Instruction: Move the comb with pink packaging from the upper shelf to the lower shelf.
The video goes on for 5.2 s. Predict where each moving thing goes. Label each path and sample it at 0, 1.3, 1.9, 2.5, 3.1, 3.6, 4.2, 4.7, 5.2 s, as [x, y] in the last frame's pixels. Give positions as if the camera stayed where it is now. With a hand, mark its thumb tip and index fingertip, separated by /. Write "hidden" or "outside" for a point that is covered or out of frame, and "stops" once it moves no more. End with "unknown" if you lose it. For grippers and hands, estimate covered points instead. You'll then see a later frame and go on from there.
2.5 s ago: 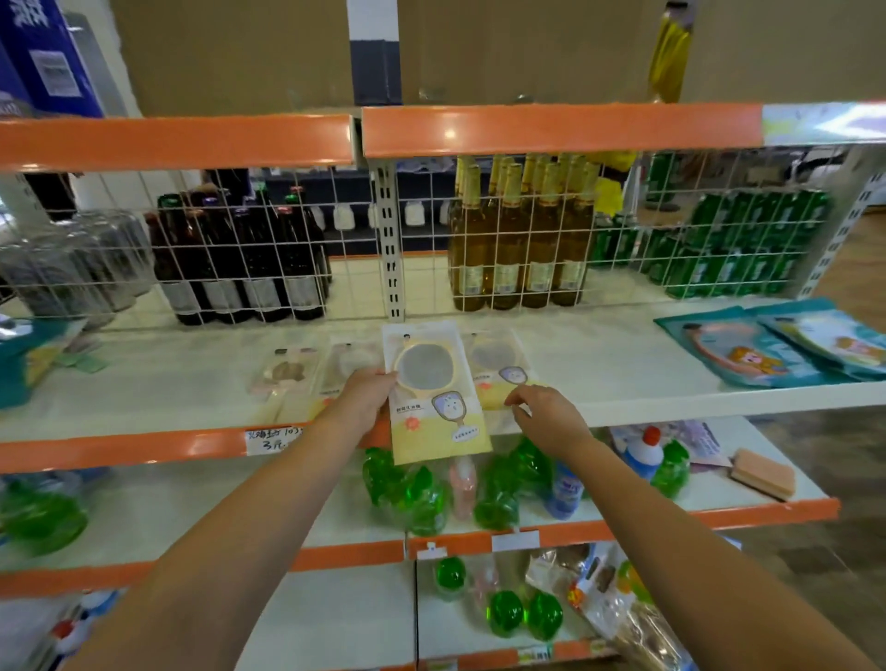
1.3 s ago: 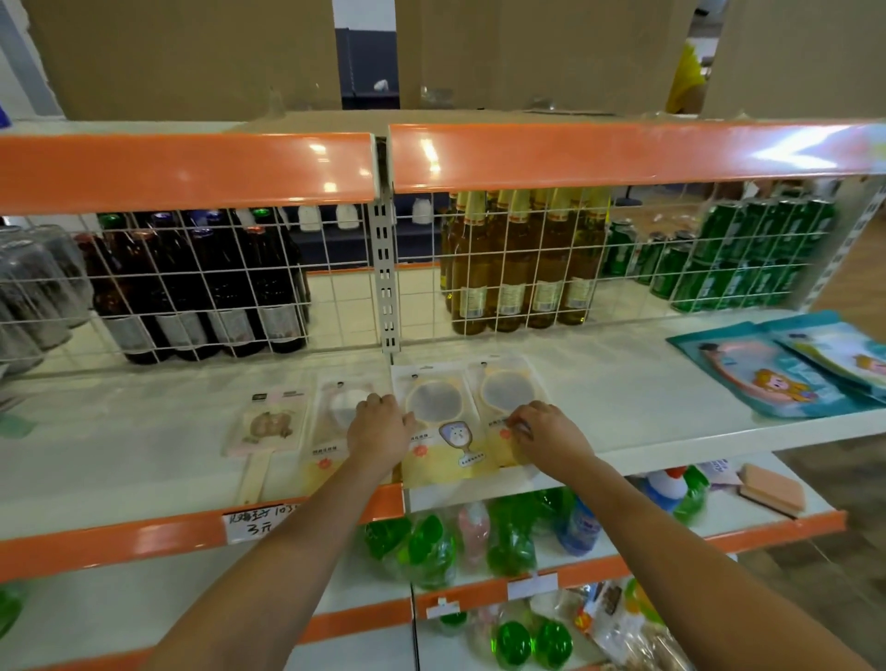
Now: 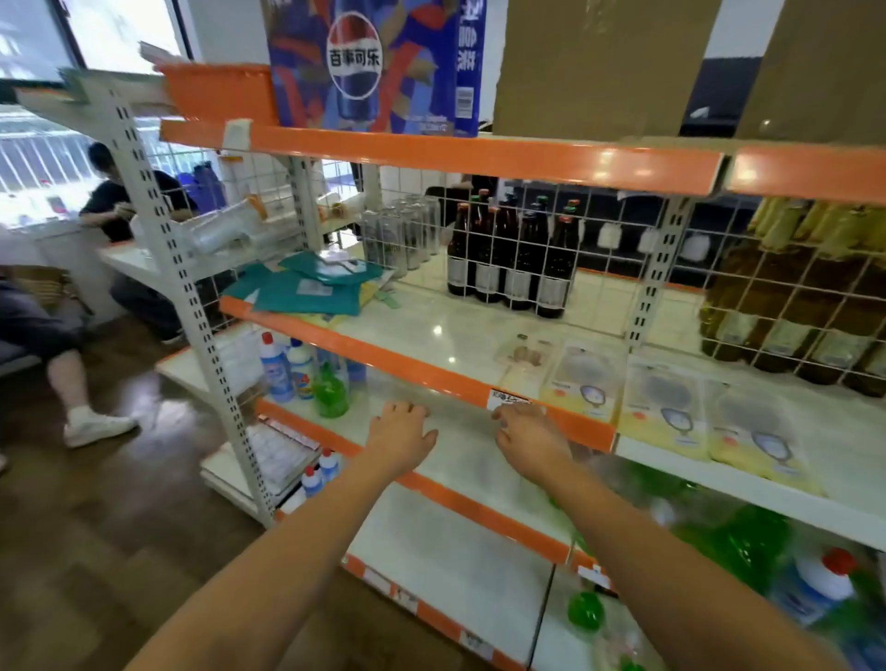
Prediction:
paddle comb in pink packaging: [341, 264] [341, 264] [341, 264] [341, 261] [333, 262] [330, 266] [307, 317] [265, 348] [183, 396]
left hand: [434, 428]/[424, 409] [291, 328]/[287, 324] [302, 278]/[301, 274] [299, 269]/[300, 265] [299, 271]/[303, 267] [293, 283]/[298, 278] [270, 342]/[279, 336] [223, 365]/[237, 363] [130, 398]/[146, 404]
right hand: [498, 422]/[492, 408] [345, 310]/[346, 306] [346, 271]/[349, 272] [348, 269]/[353, 270] [329, 273]/[333, 274] [317, 282]/[323, 282] [281, 357]/[277, 346] [223, 399]/[227, 387] [121, 451]/[128, 441]

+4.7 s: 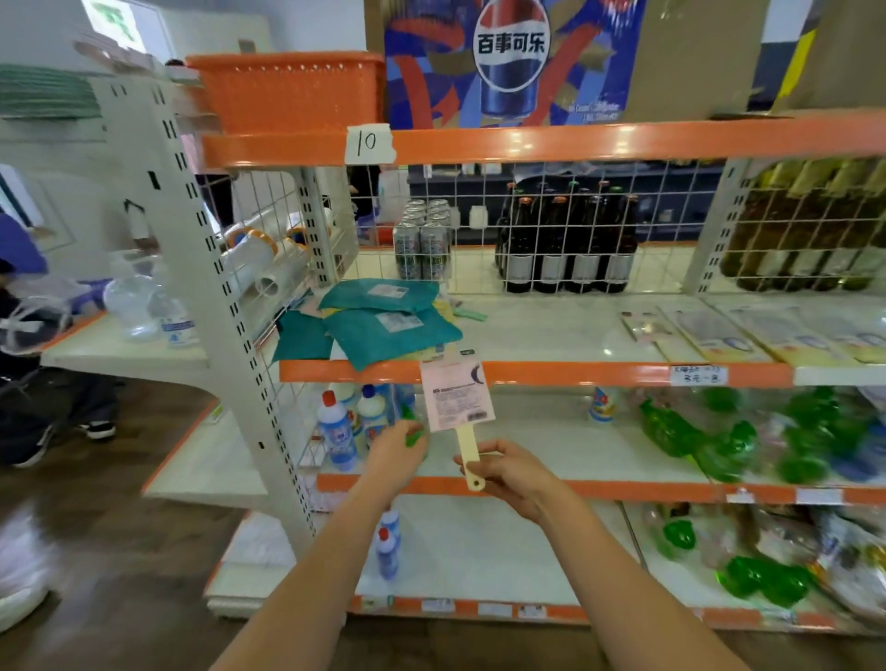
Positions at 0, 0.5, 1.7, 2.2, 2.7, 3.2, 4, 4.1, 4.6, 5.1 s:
paddle comb in pink packaging: [458, 398] [379, 499] [283, 575] [369, 572] [520, 538] [645, 442] [689, 329] [691, 313] [676, 298] [656, 277]
left hand: [425, 436]/[422, 429] [335, 526]/[350, 525] [277, 584]/[295, 566] [319, 563]/[336, 561] [470, 546]/[475, 534] [580, 452]/[583, 449] [646, 328]/[646, 331] [645, 316]/[645, 318] [642, 302]/[647, 307] [629, 291]/[630, 290]
right hand: [465, 474]/[467, 458] [375, 597]/[384, 580] [288, 667]/[319, 632] [367, 658]/[364, 637] [512, 630]/[505, 608] [637, 523]/[627, 507] [683, 388]/[674, 379] [682, 370]/[674, 361] [669, 348]/[661, 339] [665, 318]/[659, 314]

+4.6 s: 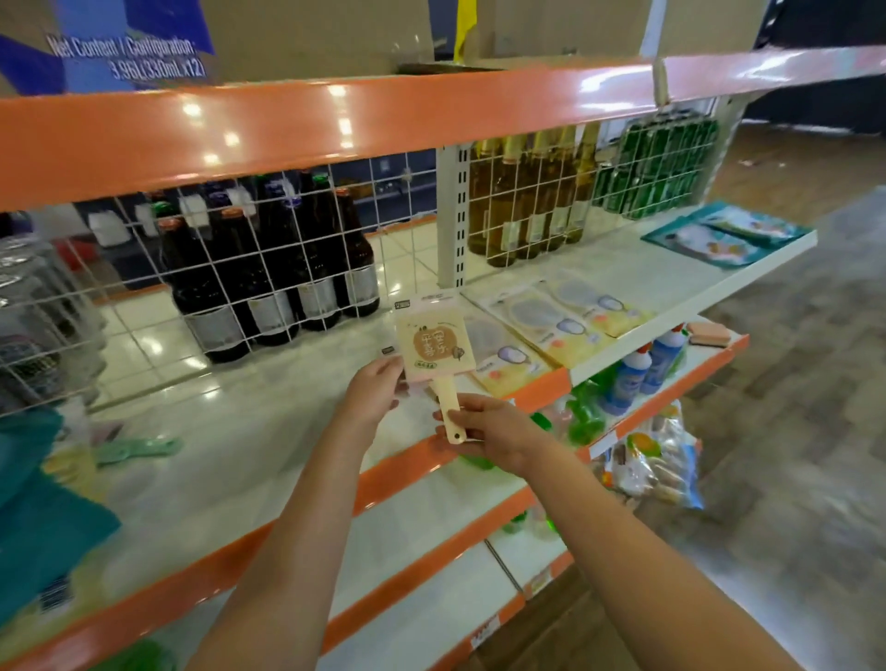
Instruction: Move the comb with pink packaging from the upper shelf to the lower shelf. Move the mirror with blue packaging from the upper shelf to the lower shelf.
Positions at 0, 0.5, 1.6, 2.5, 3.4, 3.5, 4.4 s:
paddle comb in pink packaging: [436, 346] [396, 323] [363, 395] [368, 396] stops
round mirror in teal-blue packaging: [22, 445] [22, 445] [22, 445] [22, 445] [22, 445] [22, 445] outside
left hand: [397, 357]/[406, 358] [377, 341]/[379, 336] [341, 402]/[337, 408] [324, 389]/[308, 392] [24, 534]/outside outside outside
right hand: [448, 416]/[436, 400] [432, 368]/[423, 366] [444, 351]/[433, 355] [400, 353]/[382, 350] [124, 469]/[112, 447] [98, 493]/[87, 473] outside

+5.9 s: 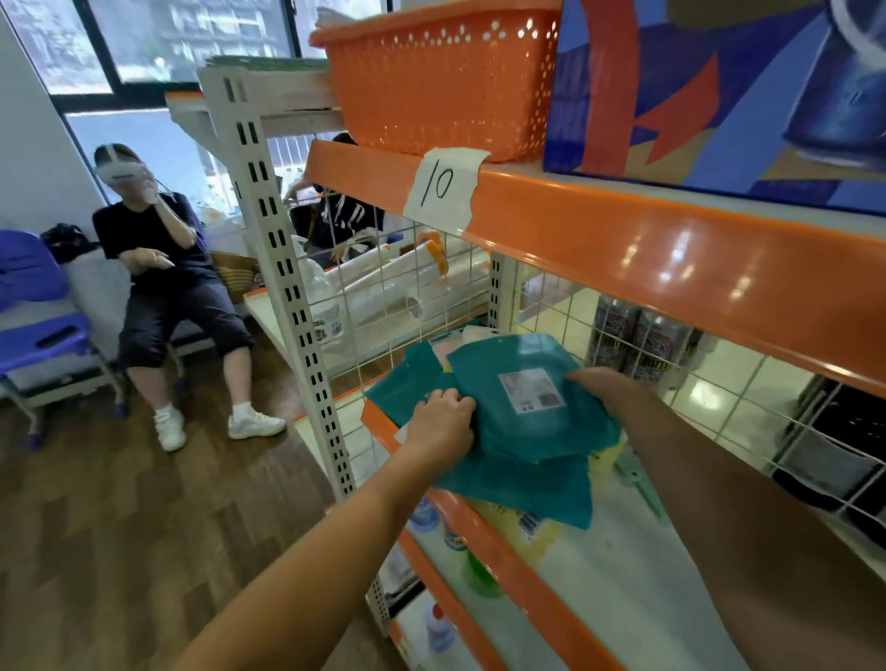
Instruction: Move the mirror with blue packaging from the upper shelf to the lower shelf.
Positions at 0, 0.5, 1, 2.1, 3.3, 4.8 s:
round mirror in teal-blue packaging: [529, 396] [549, 407] [545, 470] outside outside outside
left hand: [470, 416]/[469, 404] [464, 423]/[470, 404] [441, 457]/[453, 437] outside outside outside
right hand: [564, 378]/[565, 388] [599, 403]/[591, 409] [604, 488]/[587, 490] outside outside outside

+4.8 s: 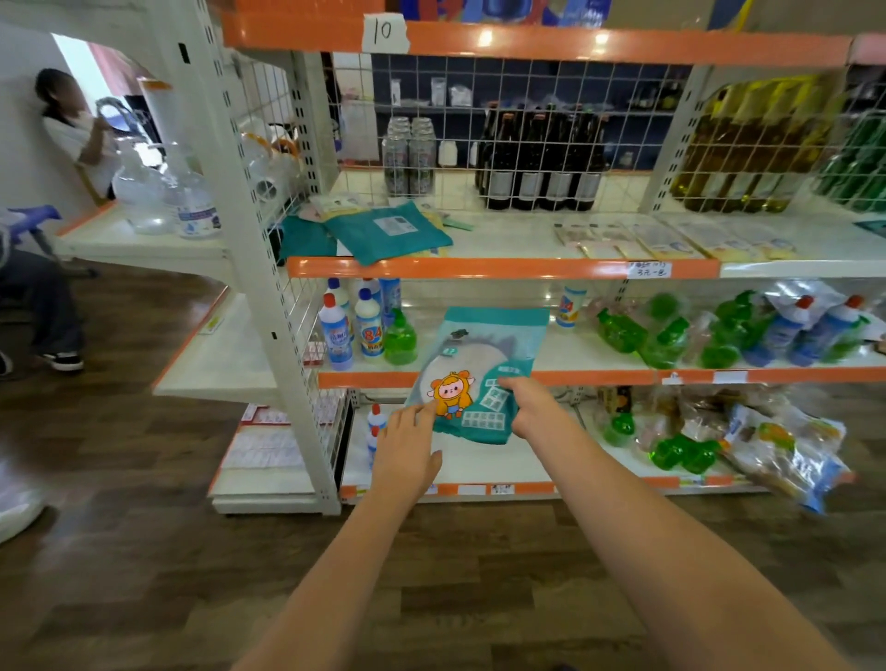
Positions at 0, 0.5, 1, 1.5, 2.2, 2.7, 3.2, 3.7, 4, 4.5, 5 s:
round mirror in teal-blue packaging: [478, 375] [545, 347] [674, 303] [812, 334] outside outside outside outside outside outside outside
left hand: [440, 441]/[433, 392] [458, 370]/[453, 351] [581, 308]/[572, 297] [697, 313]/[689, 309] [871, 325]/[860, 329] outside outside outside outside outside outside
right hand: [490, 386]/[492, 383] [576, 355]/[573, 355] [714, 309]/[705, 315] [867, 340]/[854, 346] outside outside outside outside outside outside outside

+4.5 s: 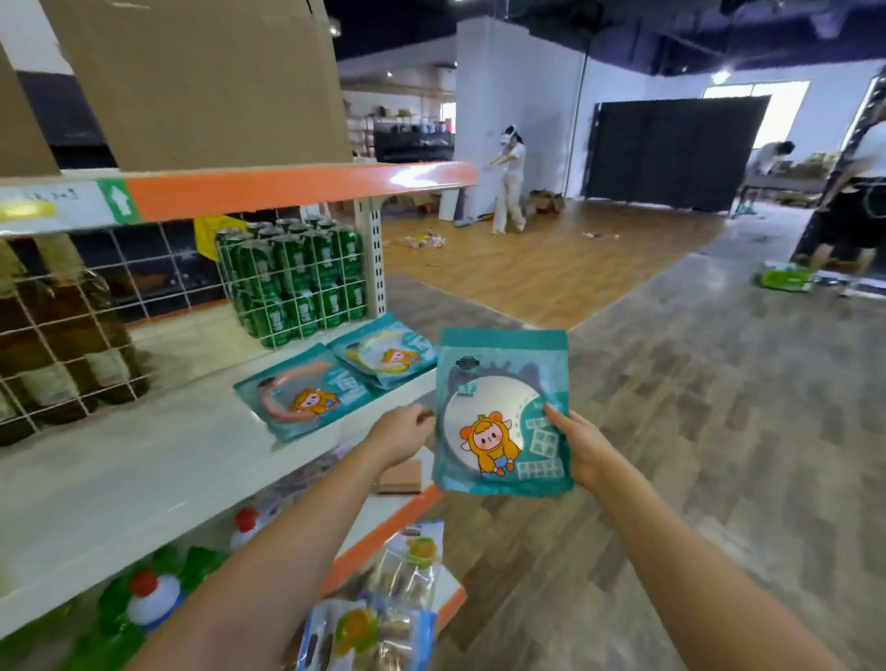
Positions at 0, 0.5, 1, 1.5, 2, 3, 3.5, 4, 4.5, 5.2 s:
round mirror in teal-blue packaging: [503, 412] [435, 406] [341, 407] [234, 398] [200, 436] [203, 446] [204, 440] [202, 442] [202, 442] hidden
left hand: [430, 413]/[428, 417] [384, 423]/[387, 428] [282, 432]/[287, 433] [174, 422]/[180, 422] [138, 459]/[145, 461] [125, 468]/[114, 477] [175, 463]/[145, 445] [148, 492]/[121, 489] outside unknown
right hand: [537, 411]/[531, 421] [469, 399]/[468, 409] [372, 389]/[368, 395] [314, 362]/[306, 373] [299, 373]/[295, 384] [295, 395]/[296, 388] [292, 401]/[287, 392] [208, 442]/[200, 431] outside unknown

